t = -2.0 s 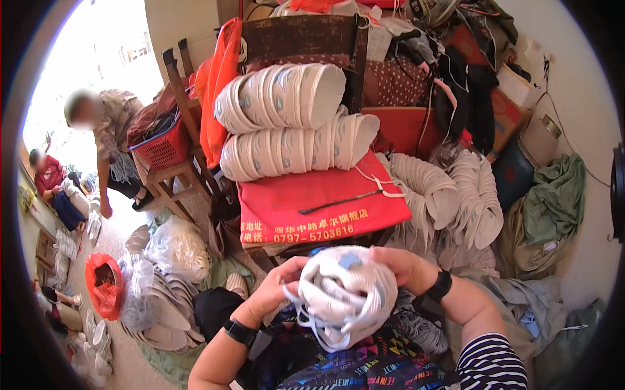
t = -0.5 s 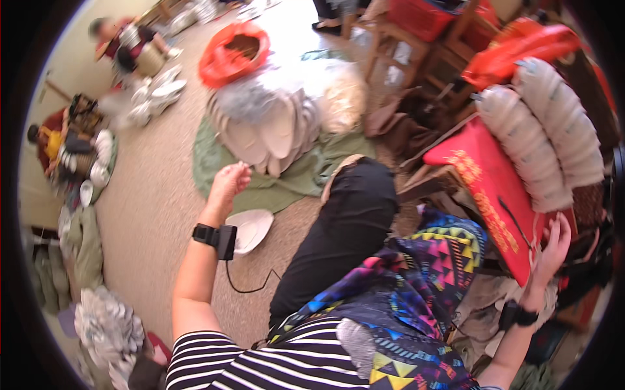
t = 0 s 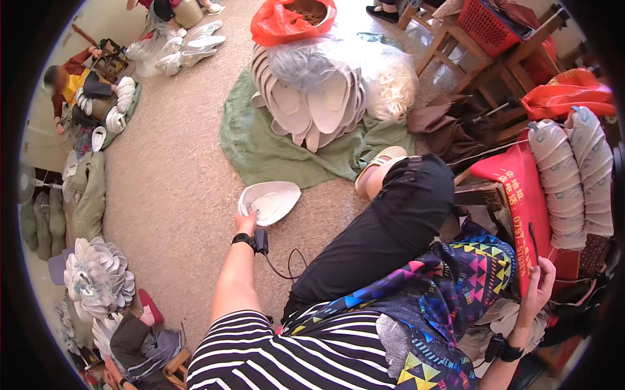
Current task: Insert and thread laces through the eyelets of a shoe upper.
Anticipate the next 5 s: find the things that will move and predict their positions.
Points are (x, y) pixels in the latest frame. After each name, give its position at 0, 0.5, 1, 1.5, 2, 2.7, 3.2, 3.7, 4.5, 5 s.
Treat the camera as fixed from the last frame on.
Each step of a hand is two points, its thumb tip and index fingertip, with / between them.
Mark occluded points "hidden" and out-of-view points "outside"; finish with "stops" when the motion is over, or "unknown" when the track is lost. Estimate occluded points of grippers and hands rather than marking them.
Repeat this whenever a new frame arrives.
white shoe upper with blue stripes: (270, 202) (325, 136) (514, 255) (495, 287) (529, 299) (543, 306) (494, 299) (480, 287) (484, 283) (518, 311)
white shoe upper with blue stripes: hidden (316, 167) (467, 273) (449, 293) (480, 236) (428, 217) hidden hidden hidden hidden
light blue shoelace: hidden hidden hidden hidden hidden hidden hidden hidden (433, 335) (512, 323)
left hand: (255, 212)/(241, 213) (288, 151)/(291, 134) (495, 216)/(509, 178) (483, 248)/(500, 228) (482, 218)/(486, 210) (413, 195)/(409, 174) (486, 257)/(497, 238) (486, 271)/(499, 244) (487, 267)/(497, 242) (494, 333)/(496, 331)
right hand: (538, 268)/(540, 261) (531, 250)/(527, 242) (543, 261)/(514, 225) (543, 299)/(519, 258) (552, 315)/(552, 283) (559, 325)/(563, 317) (519, 294)/(522, 287) (504, 273)/(500, 270) (432, 337)/(428, 341) (514, 337)/(508, 334)

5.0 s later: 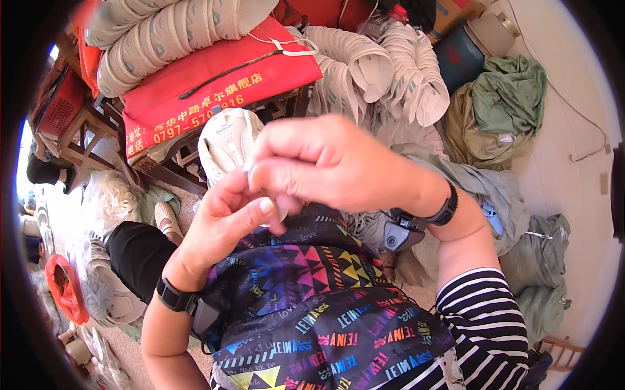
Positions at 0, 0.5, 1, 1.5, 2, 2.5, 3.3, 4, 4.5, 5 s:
white shoe upper with blue stripes: (229, 151) (229, 151) (231, 167) (235, 164) (249, 169) (256, 168) (261, 162) (259, 166) stops
light blue shoelace: (250, 171) (288, 150) (254, 197) (249, 185) (255, 176) (255, 175) (249, 170) (248, 174) (257, 168) (251, 172)
left hand: (268, 202)/(281, 181) (225, 218)/(235, 224) (245, 204)/(255, 212) (255, 194)/(263, 204) (241, 187)/(246, 177) (252, 198)/(248, 174) (238, 176)/(237, 165) (84, 325)/(83, 322) (72, 320)/(73, 316) (79, 249)/(78, 237)
right hand: (266, 175)/(262, 184) (383, 73)/(384, 65) (264, 186)/(260, 182) (254, 187)/(242, 178) (268, 168)/(271, 163) (267, 164)/(270, 156) (256, 163)/(259, 159) (344, 140)/(341, 144) (445, 109)/(441, 103) (428, 132)/(426, 132)

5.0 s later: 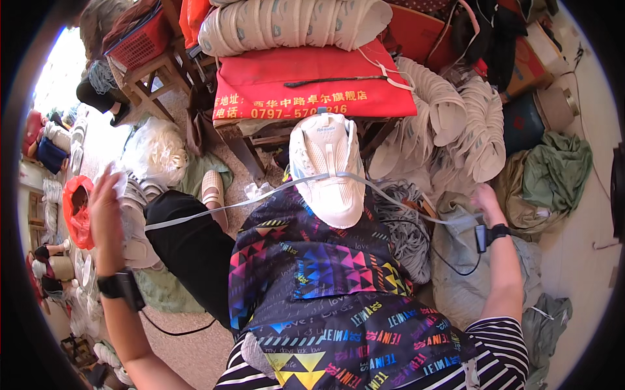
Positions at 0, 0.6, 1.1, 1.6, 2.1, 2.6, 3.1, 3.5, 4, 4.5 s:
left hand: (125, 180)/(127, 170) (311, 186)/(310, 193) (311, 182)/(304, 187) (307, 187)/(314, 166) (308, 190)/(307, 178) (310, 183)/(307, 174) (311, 172)/(307, 171) (309, 153)/(308, 153) (314, 169)/(306, 169) (316, 159)/(311, 162)
right hand: (488, 189)/(486, 188) (363, 165)/(358, 171) (361, 156)/(356, 162) (356, 162)/(359, 168) (348, 171)/(352, 190) (348, 177)/(351, 190) (346, 181)/(354, 178) (353, 173)/(342, 150) (345, 175)/(345, 161) (338, 161)/(344, 160)

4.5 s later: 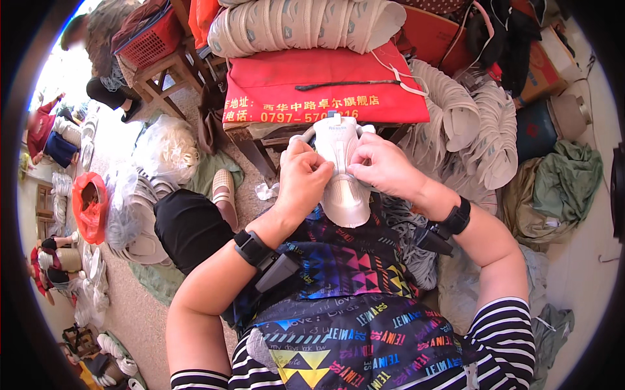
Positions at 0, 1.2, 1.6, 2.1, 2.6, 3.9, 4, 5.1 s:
light blue shoelace: (341, 175) (336, 163) (341, 171) (338, 170) (406, 163) (329, 165) (329, 166) (325, 153)
left hand: (327, 164)/(322, 168) (327, 147)/(328, 148) (328, 167)/(333, 147) (319, 146)/(325, 138) (374, 213)/(375, 233) (294, 160)/(301, 182) (293, 153)/(300, 178) (156, 76)/(168, 66)
right hand: (349, 168)/(355, 167) (330, 163)/(326, 156) (348, 163)/(345, 155) (362, 128)/(360, 123) unknown

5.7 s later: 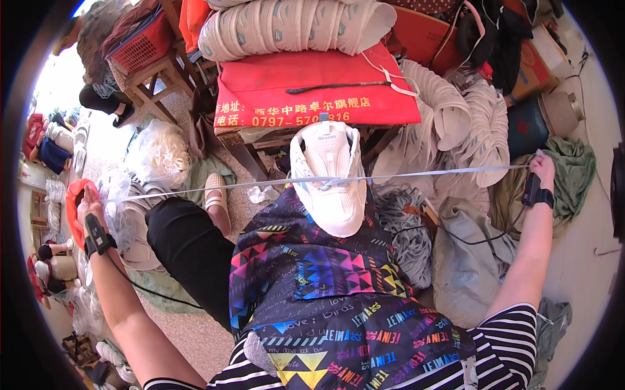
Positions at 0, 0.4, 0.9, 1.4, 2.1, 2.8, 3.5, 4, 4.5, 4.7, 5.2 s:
light blue shoelace: (330, 179) (328, 180) (333, 184) (333, 185) (332, 184) (332, 173) (317, 174) (366, 130) (328, 160) (329, 163) (330, 147)
left hand: (95, 184)/(97, 174) (214, 152)/(224, 152) (307, 184)/(311, 195) (308, 186)/(312, 200) (310, 184)/(306, 165) (319, 166)/(313, 171) (319, 118)/(319, 120) (359, 124)/(362, 159) (312, 54)/(338, 90) (321, 48)/(351, 88) outside/(361, 19)
right hand: (532, 147)/(534, 146) (429, 152)/(425, 147) (360, 178)/(359, 180) (356, 178)/(366, 180) (357, 176)/(353, 160) (341, 166)/(350, 169) (319, 153)/(318, 165) unknown

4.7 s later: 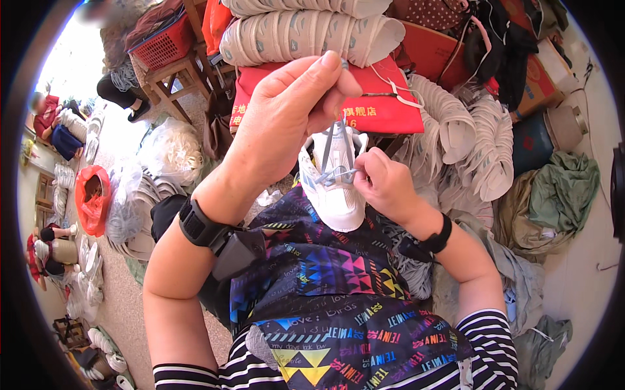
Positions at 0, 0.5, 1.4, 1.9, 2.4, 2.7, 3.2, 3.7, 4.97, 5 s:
light blue shoelace: (335, 161) (336, 145) (329, 134) (349, 132) (370, 152) (343, 168) (338, 175) (332, 178) (338, 179) (338, 180)
left hand: (331, 55)/(355, 90) (316, 11)/(363, 31) (182, 104)/(194, 98) (319, 148)/(323, 143) (330, 170)/(329, 164) (270, 157)/(263, 151) (164, 157)/(161, 162) (127, 176)/(129, 168) (307, 178)/(309, 187) (308, 179)/(309, 188)
right hand: (359, 175)/(360, 166) (355, 185)/(352, 171) (399, 111)/(402, 135) (425, 73)/(426, 97) (467, 82)/(465, 99) (478, 104)/(473, 110) (502, 129)/(499, 128) (472, 156)/(469, 158) (364, 172)/(370, 173) (363, 172)/(369, 173)

